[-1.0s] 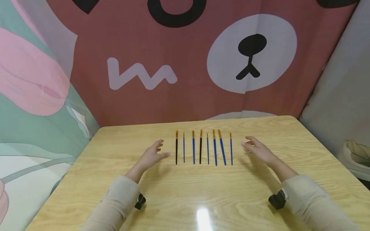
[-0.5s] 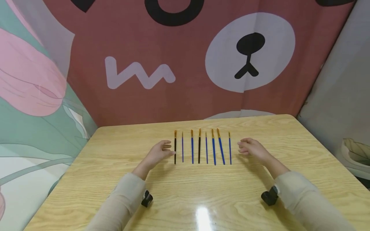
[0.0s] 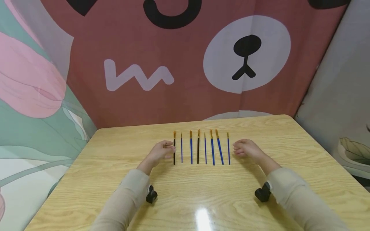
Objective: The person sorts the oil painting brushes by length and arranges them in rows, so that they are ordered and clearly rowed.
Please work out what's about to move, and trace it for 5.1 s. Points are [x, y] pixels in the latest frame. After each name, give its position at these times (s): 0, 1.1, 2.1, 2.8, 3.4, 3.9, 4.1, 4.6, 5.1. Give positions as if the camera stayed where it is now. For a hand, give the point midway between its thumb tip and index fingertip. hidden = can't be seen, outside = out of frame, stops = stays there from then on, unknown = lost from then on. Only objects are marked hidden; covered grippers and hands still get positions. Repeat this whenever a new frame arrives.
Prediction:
left hand: [176, 146] [181, 148] [183, 149] [184, 150] [184, 152] [185, 147] stops
right hand: [237, 144] [232, 146] [232, 147] [230, 149] [233, 150] [233, 148] [233, 146] stops

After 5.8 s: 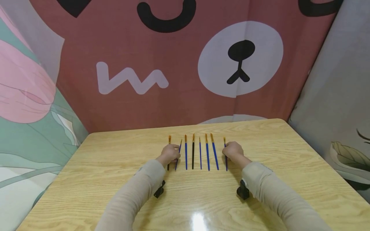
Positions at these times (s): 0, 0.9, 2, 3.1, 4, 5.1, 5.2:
thin blue paintbrush: [179, 155] [179, 154] [177, 154] [175, 157] [183, 168] [201, 183] [202, 185]
thin blue paintbrush: [225, 154] [226, 153] [227, 154] [231, 170] [236, 182] [237, 190] [238, 191]
left hand: [180, 152] [181, 152] [178, 151] [177, 155] [185, 164] [203, 183] [204, 183]
right hand: [229, 150] [228, 150] [229, 154] [231, 170] [236, 182] [238, 189] [238, 190]

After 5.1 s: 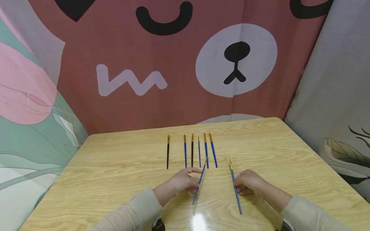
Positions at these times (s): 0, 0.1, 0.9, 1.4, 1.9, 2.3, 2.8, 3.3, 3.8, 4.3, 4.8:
thin blue paintbrush: [200, 180] [201, 182] [210, 188] [214, 190] [219, 192] [220, 191] [222, 190] [223, 190] stops
left hand: [202, 180] [203, 180] [213, 187] [216, 190] [221, 192] [221, 192] [220, 196] [223, 195] [226, 194] stops

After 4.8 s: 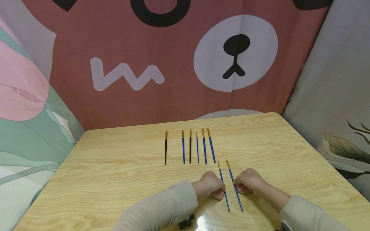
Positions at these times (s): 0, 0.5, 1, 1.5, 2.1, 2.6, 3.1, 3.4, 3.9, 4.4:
left hand: [226, 192] [226, 195] [227, 196] [227, 195] [212, 175] [202, 160] [198, 153] [197, 152] [198, 150] [199, 149]

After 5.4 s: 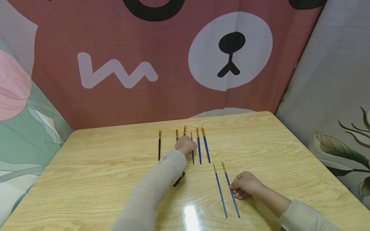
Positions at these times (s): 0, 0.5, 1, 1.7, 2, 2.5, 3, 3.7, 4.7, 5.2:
thin blue paintbrush: [192, 148] [191, 146] [193, 147] [197, 155] [197, 158] [200, 167] [202, 176] [206, 186] [210, 191] [211, 190]
left hand: [194, 148] [192, 146] [194, 147] [199, 154] [200, 159] [202, 167] [205, 175] [208, 187] [212, 192] [212, 192]

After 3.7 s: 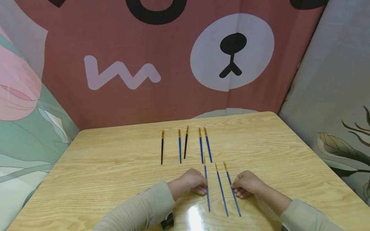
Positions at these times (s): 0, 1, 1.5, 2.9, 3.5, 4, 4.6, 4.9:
left hand: [209, 186] [213, 191] [213, 191] [214, 192] [214, 191] [206, 184] [196, 167] [190, 159]
right hand: [234, 188] [234, 188] [234, 187] [234, 187] [234, 188] [234, 182] [227, 162] [223, 155]

